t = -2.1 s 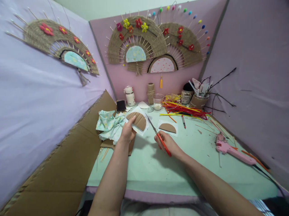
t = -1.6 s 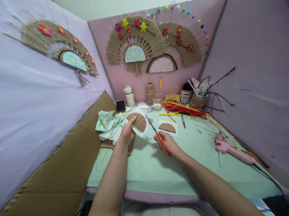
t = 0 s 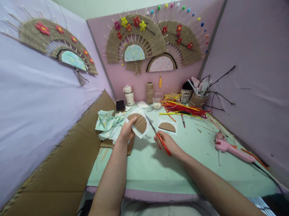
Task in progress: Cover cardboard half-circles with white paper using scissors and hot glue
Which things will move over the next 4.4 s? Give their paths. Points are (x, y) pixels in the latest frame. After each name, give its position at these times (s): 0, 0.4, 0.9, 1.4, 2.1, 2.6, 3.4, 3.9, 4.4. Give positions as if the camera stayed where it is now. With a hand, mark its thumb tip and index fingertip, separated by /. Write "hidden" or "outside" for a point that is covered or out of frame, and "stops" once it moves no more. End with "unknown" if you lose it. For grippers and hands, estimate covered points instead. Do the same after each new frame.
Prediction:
cardboard half-circle with white paper backing: (139, 122) (139, 123) (139, 123) (140, 125) (139, 125) (139, 126) (138, 127) (138, 128) (141, 129)
left hand: (138, 117)/(138, 115) (138, 118)/(139, 116) (137, 116)/(137, 115) (138, 117)/(138, 115) (138, 117)/(137, 115) (139, 119)/(140, 114) (139, 120)/(139, 118) (139, 121)/(138, 119) (141, 122)/(143, 121)
right hand: (152, 137)/(159, 140) (152, 136)/(159, 140) (153, 136)/(158, 140) (152, 137)/(158, 140) (153, 137)/(158, 141) (151, 138)/(159, 140) (152, 139)/(159, 141) (152, 139)/(159, 141) (158, 138)/(165, 139)

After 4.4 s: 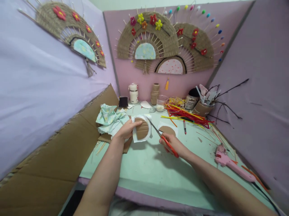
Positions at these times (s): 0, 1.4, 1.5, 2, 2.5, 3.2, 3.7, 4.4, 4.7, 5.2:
cardboard half-circle with white paper backing: (141, 128) (144, 133) (143, 133) (142, 134) (142, 135) (140, 133) (140, 134) (141, 134) (141, 135) (141, 137)
left hand: (143, 122)/(144, 120) (146, 127)/(147, 125) (146, 127)/(147, 125) (146, 128)/(146, 126) (147, 129)/(147, 128) (146, 127)/(146, 125) (146, 128)/(147, 125) (146, 129)/(147, 127) (147, 129)/(147, 127) (148, 133)/(149, 129)
right hand: (158, 140)/(164, 143) (161, 142)/(167, 145) (162, 143)/(167, 145) (162, 146)/(168, 145) (162, 145)/(168, 146) (162, 144)/(169, 145) (164, 146)/(168, 145) (163, 145)/(170, 144) (164, 145)/(171, 145) (164, 147)/(169, 144)

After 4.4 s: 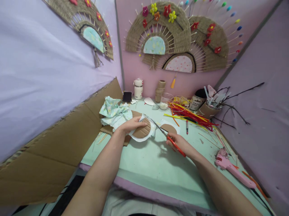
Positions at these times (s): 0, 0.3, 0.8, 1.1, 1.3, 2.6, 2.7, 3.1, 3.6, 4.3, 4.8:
cardboard half-circle with white paper backing: (142, 129) (142, 129) (143, 131) (143, 132) (143, 132) (143, 133) (143, 133) (143, 133) (145, 135) stops
left hand: (148, 124)/(149, 122) (149, 125)/(149, 122) (150, 128)/(151, 125) (150, 129)/(151, 126) (150, 129)/(151, 126) (150, 129)/(151, 127) (150, 129)/(151, 127) (150, 129)/(151, 127) (152, 132)/(153, 129) (152, 132)/(152, 130) (153, 134)/(155, 131)

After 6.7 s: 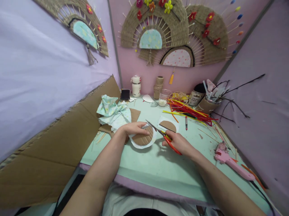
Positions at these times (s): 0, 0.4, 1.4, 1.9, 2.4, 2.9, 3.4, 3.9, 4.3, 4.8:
red-handled scissors: (165, 135) (165, 135) (170, 127) (185, 123) (184, 125) (167, 129) (167, 133) stops
cardboard half-circle with white paper backing: (143, 136) (143, 137) (154, 140) (161, 129) (161, 121) (143, 112) stops
left hand: (151, 135)/(152, 132) (152, 137)/(154, 134) (161, 137)/(163, 135) (158, 131)/(157, 127) (165, 128)/(166, 121) (143, 110)/(144, 107) (144, 113)/(143, 106) stops
right hand: (163, 142)/(167, 142) (162, 142)/(167, 142) (160, 135)/(167, 132) (169, 126)/(175, 125) (168, 126)/(171, 126) (164, 131)/(163, 133) (161, 136)/(165, 138) stops

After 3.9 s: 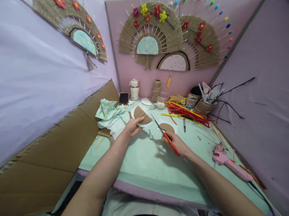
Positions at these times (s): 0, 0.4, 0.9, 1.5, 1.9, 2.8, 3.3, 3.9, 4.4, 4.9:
cardboard half-circle with white paper backing: (142, 116) (142, 116) (141, 115) (141, 115) (143, 117) (144, 117) (146, 119) (147, 119) (147, 120) (149, 122)
left hand: (145, 117)/(144, 111) (144, 117)/(144, 110) (144, 117)/(143, 110) (144, 118)/(144, 110) (146, 119)/(146, 112) (146, 119)/(146, 112) (149, 121)/(149, 115) (148, 119)/(149, 115) (147, 117)/(149, 116) (149, 120)/(151, 119)

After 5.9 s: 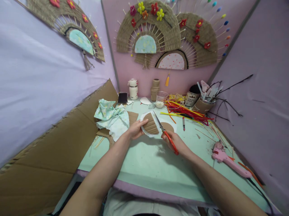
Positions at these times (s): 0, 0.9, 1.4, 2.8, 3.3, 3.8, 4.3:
red-handled scissors: hidden (165, 132) (166, 132) (177, 146) stops
cardboard half-circle with white paper backing: (150, 124) (150, 125) (151, 127) (158, 128) (164, 134) (164, 133) (158, 128)
left hand: (149, 120)/(152, 119) (150, 121)/(153, 121) (151, 122)/(153, 122) (157, 125)/(158, 122) (167, 133)/(165, 129) (167, 132)/(165, 128) (160, 127)/(158, 123)

